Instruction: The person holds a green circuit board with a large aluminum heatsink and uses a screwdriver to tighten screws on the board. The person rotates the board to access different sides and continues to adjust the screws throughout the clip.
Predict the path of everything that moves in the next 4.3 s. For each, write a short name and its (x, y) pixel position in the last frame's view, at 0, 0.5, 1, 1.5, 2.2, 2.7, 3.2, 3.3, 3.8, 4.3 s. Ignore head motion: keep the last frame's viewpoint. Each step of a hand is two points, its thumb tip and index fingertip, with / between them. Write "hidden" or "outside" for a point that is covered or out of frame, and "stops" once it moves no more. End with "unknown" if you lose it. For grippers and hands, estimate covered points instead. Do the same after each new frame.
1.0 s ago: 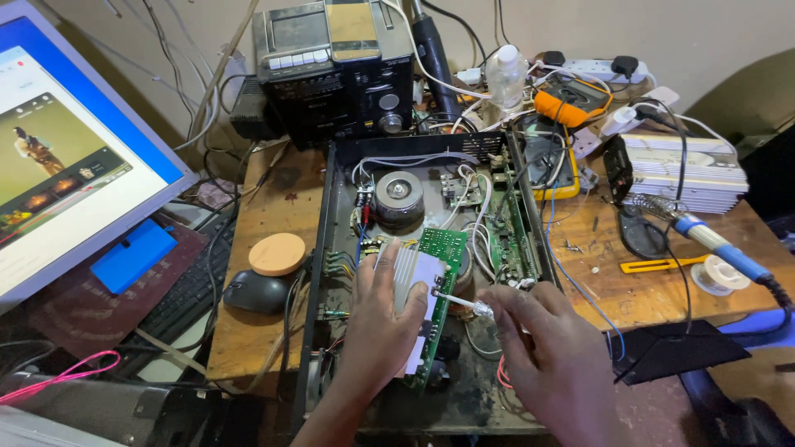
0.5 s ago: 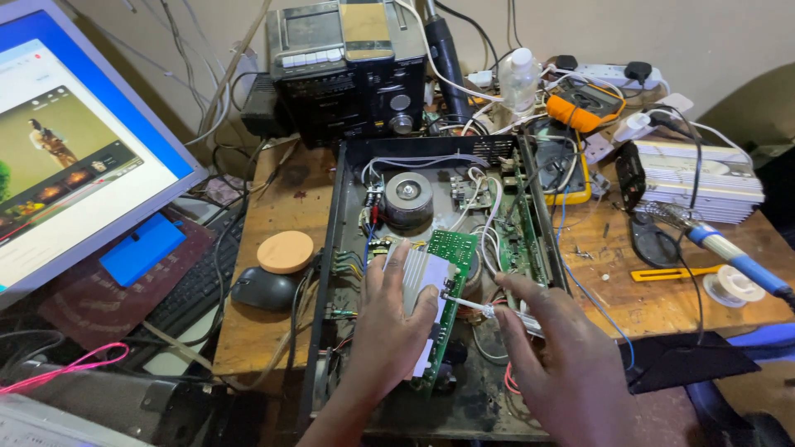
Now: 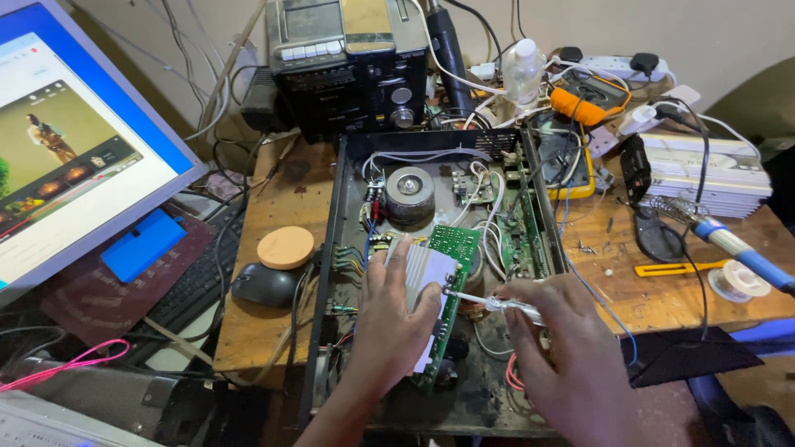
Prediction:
clear-handled screwdriver: (499, 305) (502, 311) (503, 324) (502, 330) (502, 317) (497, 310) (499, 300) stops
left hand: (434, 287)/(406, 239) (439, 314)/(406, 236) (437, 322)/(405, 245) (437, 322)/(406, 244) (440, 317)/(406, 241) (442, 309)/(402, 238) (441, 304)/(402, 235) (442, 304)/(401, 234) (439, 306)/(402, 234) (436, 310)/(402, 235)
right hand: (511, 319)/(502, 294) (511, 299)/(511, 284) (513, 328)/(512, 284) (509, 315)/(500, 291) (507, 320)/(514, 262) (515, 302)/(510, 289) (518, 308)/(515, 290) (514, 298)/(511, 284) (517, 309)/(510, 290) (517, 309)/(520, 260)

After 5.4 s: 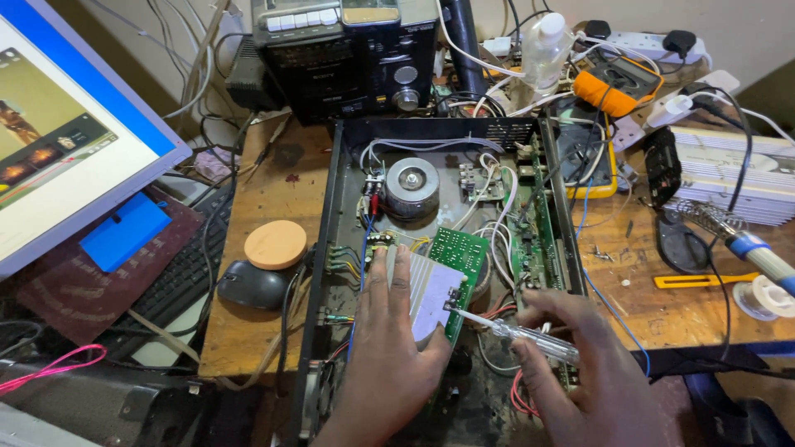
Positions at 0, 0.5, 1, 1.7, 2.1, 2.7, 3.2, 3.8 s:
green circuit board with aluminum heatsink: (431, 299) (431, 298) (430, 297) (430, 300) (428, 303) (434, 306) (460, 319) (456, 314)
clear-handled screwdriver: (511, 332) (505, 333) (503, 331) (502, 333) (485, 321) (503, 302) (640, 258) (614, 345)
left hand: (437, 330)/(402, 248) (437, 331)/(402, 248) (439, 328)/(403, 247) (438, 329)/(402, 248) (439, 334)/(403, 247) (439, 333)/(406, 244) (447, 357)/(452, 262) (465, 340)/(441, 262)
right hand: (525, 348)/(530, 298) (514, 341)/(518, 304) (513, 332)/(513, 319) (509, 348)/(502, 315) (521, 358)/(487, 317) (521, 329)/(522, 323) (624, 266)/(630, 258) (564, 331)/(557, 338)

